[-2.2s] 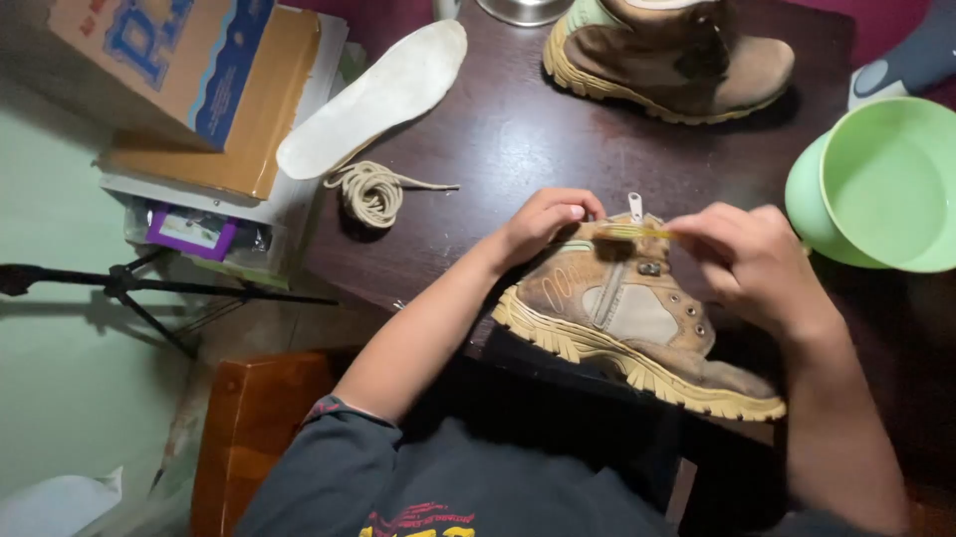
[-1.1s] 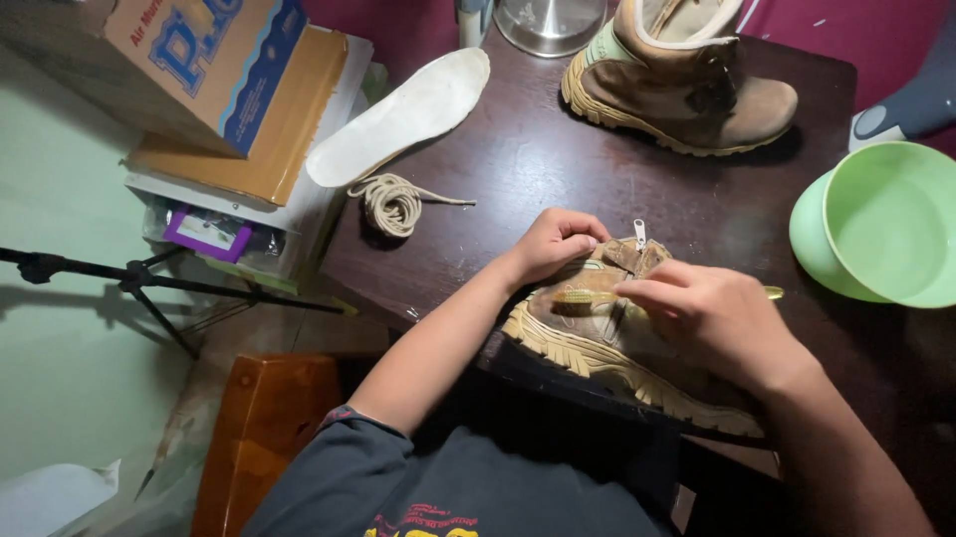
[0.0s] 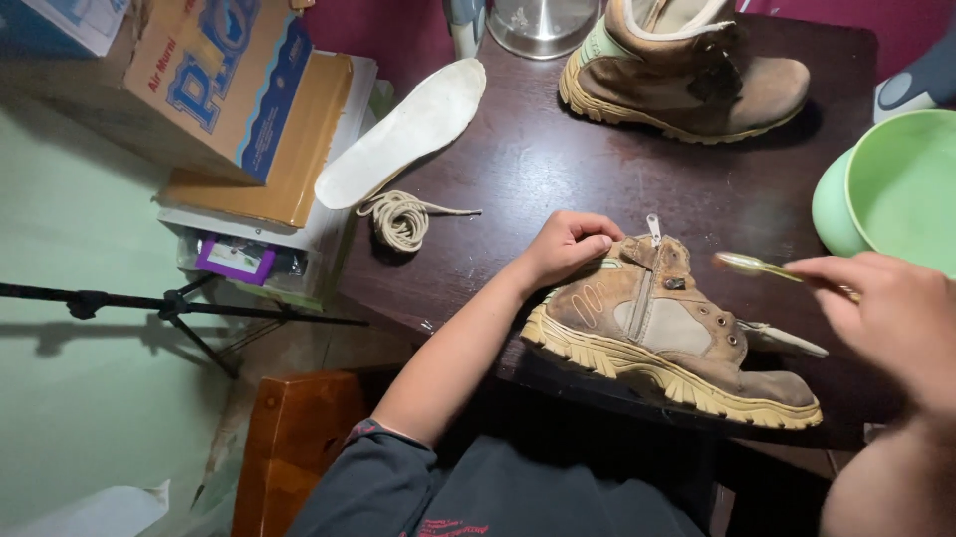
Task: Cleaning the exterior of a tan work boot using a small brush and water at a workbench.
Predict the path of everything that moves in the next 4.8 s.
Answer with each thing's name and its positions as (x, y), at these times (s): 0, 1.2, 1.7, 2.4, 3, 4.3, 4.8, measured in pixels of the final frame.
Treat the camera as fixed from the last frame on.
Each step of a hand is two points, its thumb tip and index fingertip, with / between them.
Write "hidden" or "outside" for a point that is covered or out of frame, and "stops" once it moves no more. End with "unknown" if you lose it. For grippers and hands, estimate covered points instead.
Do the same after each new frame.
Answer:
tan work boot: (660, 328) (695, 323) (664, 342) (648, 342) (631, 334) (634, 326) (631, 324)
yellow toothbrush: (792, 274) (776, 286) (690, 294) (754, 297) (733, 311) (751, 291) (759, 286)
left hand: (607, 241)/(620, 246) (559, 310)/(562, 348) (644, 375)/(619, 291) (609, 385)/(605, 313) (587, 368)/(589, 298) (594, 372)/(591, 297) (594, 370)/(590, 296)
right hand: (816, 291)/(793, 266) (793, 299)/(781, 283) (711, 303)/(683, 291) (766, 309)/(742, 291) (747, 324)/(722, 308) (759, 301)/(743, 280) (768, 297)/(756, 279)

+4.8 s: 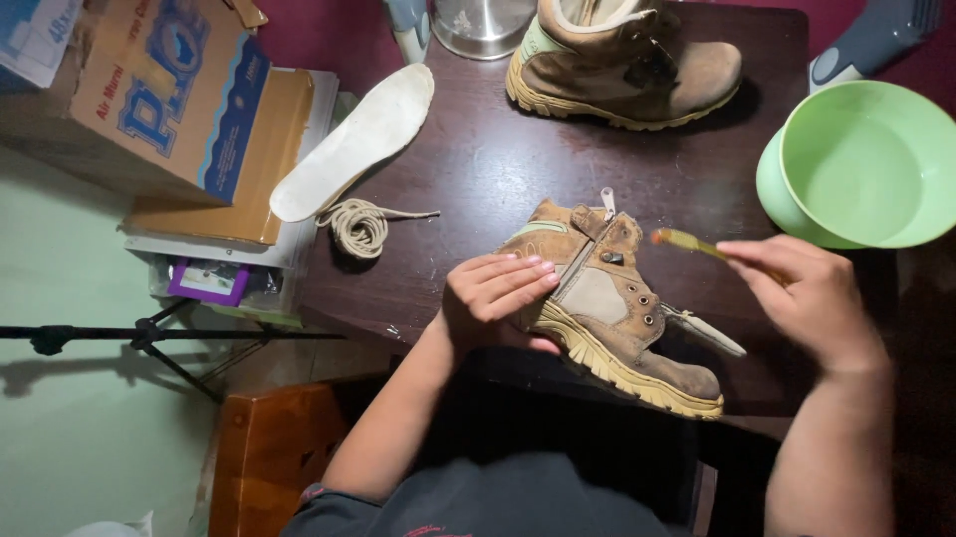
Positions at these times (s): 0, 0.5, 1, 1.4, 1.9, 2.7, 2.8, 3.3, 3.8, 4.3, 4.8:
tan work boot: (600, 303) (600, 305) (603, 305) (602, 303) (607, 300) (609, 299) (607, 298) (603, 300) (602, 301) (604, 272) (603, 274)
yellow toothbrush: (724, 255) (707, 252) (700, 245) (675, 269) (684, 305) (714, 309) (646, 305) (668, 300) (727, 296) (687, 258) (694, 246)
left hand: (568, 352)/(557, 278) (570, 355)/(557, 281) (573, 353)/(558, 278) (573, 354)/(557, 280) (577, 348)/(562, 274) (578, 347)/(564, 275) (579, 348)/(562, 274) (575, 348)/(561, 276) (576, 351)/(560, 277) (579, 325)/(552, 264) (565, 319)/(556, 241)
right hand: (734, 265)/(722, 248) (711, 258)/(698, 246) (705, 253)/(695, 238) (706, 279)/(665, 267) (705, 319)/(680, 302) (733, 334)/(710, 308) (657, 318)/(642, 299) (685, 321)/(661, 302) (742, 307)/(735, 295) (700, 263)/(689, 259) (695, 247)/(686, 248)

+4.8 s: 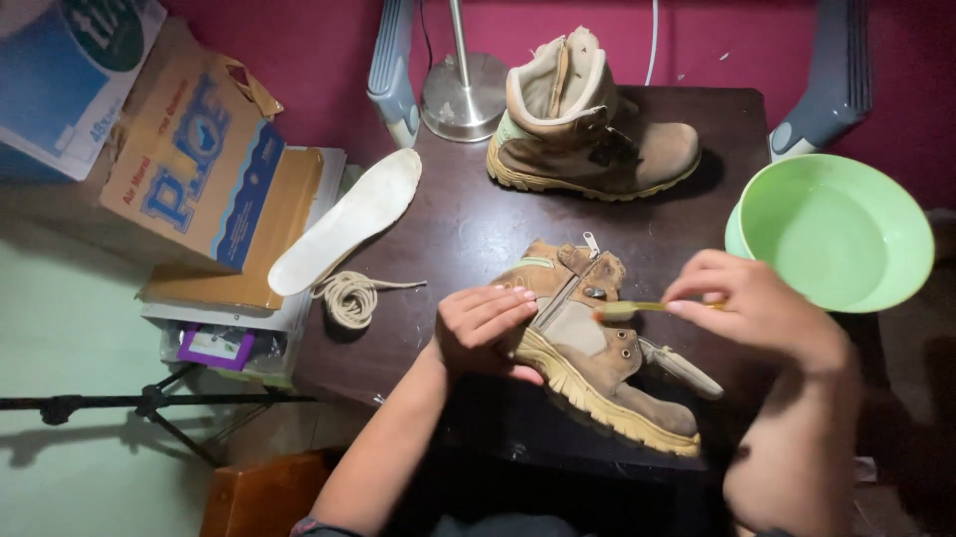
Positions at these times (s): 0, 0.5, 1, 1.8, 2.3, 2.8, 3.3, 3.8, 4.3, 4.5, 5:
yellow toothbrush: (672, 307) (591, 327) (607, 313) (686, 267) (685, 265) (690, 283) (690, 294) (687, 301) (678, 307) (677, 268) (672, 286)
left hand: (548, 383)/(536, 307) (551, 383)/(540, 302) (548, 363)/(540, 303) stops
right hand: (673, 309)/(665, 309) (596, 343)/(587, 327) (608, 328)/(601, 317) (697, 276)/(692, 267) (694, 268)/(689, 265) (696, 287)/(692, 281) (701, 300)/(694, 298) (699, 308)/(692, 303) (689, 314)/(678, 310) (692, 278)/(687, 268) (684, 294)/(677, 286)

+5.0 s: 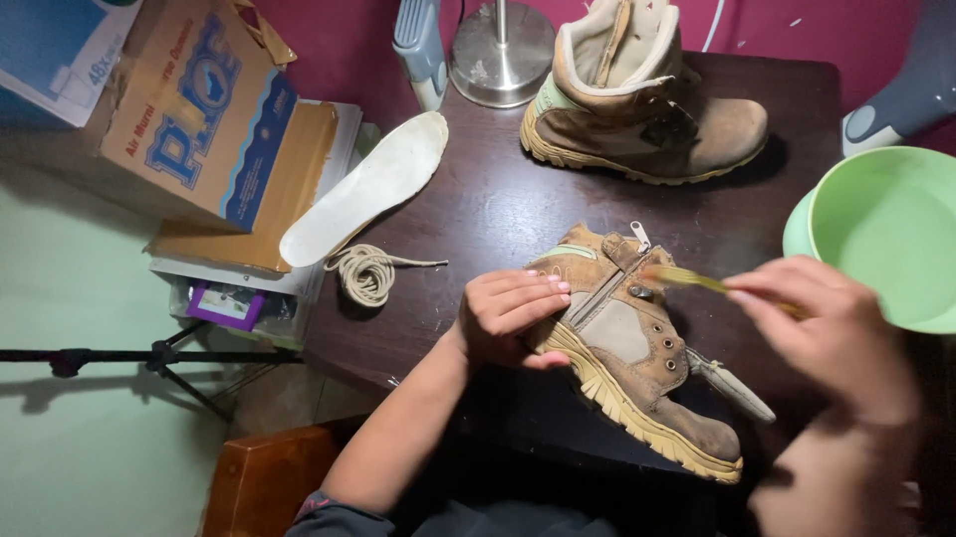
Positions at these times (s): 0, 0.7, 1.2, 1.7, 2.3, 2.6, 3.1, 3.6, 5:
tan work boot: (620, 343) (592, 348) (604, 302) (562, 325) (569, 359) (582, 393) (585, 396) (590, 392) (609, 344)
yellow toothbrush: (724, 288) (724, 294) (823, 269) (777, 287) (687, 272) (670, 312) (662, 310) (690, 323) (694, 339)
left hand: (574, 362)/(570, 301) (624, 358)/(643, 369) (681, 333)/(649, 326) (518, 229)/(524, 226) (516, 301)/(508, 259) (556, 373)/(568, 284) (547, 385)/(580, 280) (561, 361)/(587, 288) (604, 406)/(588, 343)
right hand: (737, 298)/(731, 288) (736, 302)/(731, 289) (833, 274)/(835, 272) (782, 297)/(783, 282) (697, 275)/(694, 267) (686, 321)/(674, 308) (694, 330)/(667, 325) (716, 350)/(692, 333) (709, 356)/(706, 347)

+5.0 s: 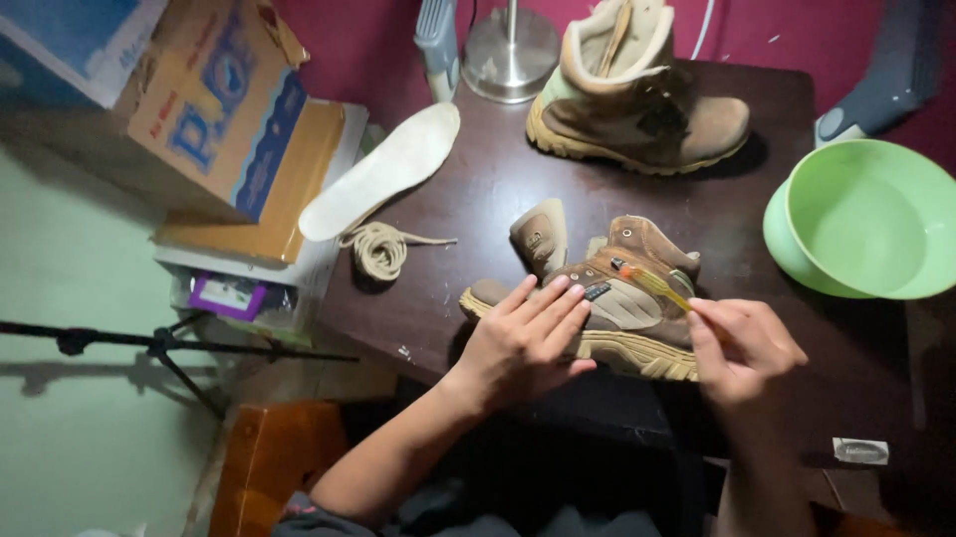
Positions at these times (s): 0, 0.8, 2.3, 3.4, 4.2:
tan work boot: (605, 306) (607, 309) (589, 288) stops
yellow toothbrush: (681, 301) (718, 331) (729, 325) (759, 338) (651, 324)
left hand: (600, 363)/(586, 305) (607, 364)/(586, 312) (601, 345)/(578, 298) stops
right hand: (695, 316)/(692, 307) (733, 346)/(727, 326) (747, 338)/(739, 317) (780, 355)/(767, 338) (665, 343)/(651, 318)

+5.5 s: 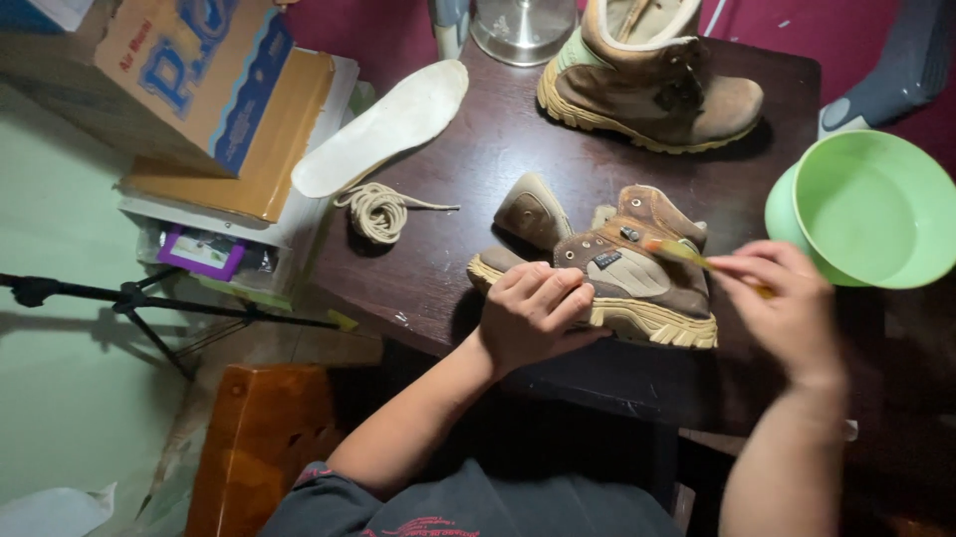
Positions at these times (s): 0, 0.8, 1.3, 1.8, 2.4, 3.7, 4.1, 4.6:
yellow toothbrush: (711, 265) (662, 305) (699, 312) (744, 308) (697, 300) (730, 253) (678, 252) (708, 205)
right hand: (721, 277)/(717, 260) (671, 319)/(664, 301) (706, 322)/(699, 308) (752, 316)/(747, 303) (706, 314)/(702, 296) (744, 264)/(737, 251) (684, 264)/(677, 246) (716, 210)/(711, 199)

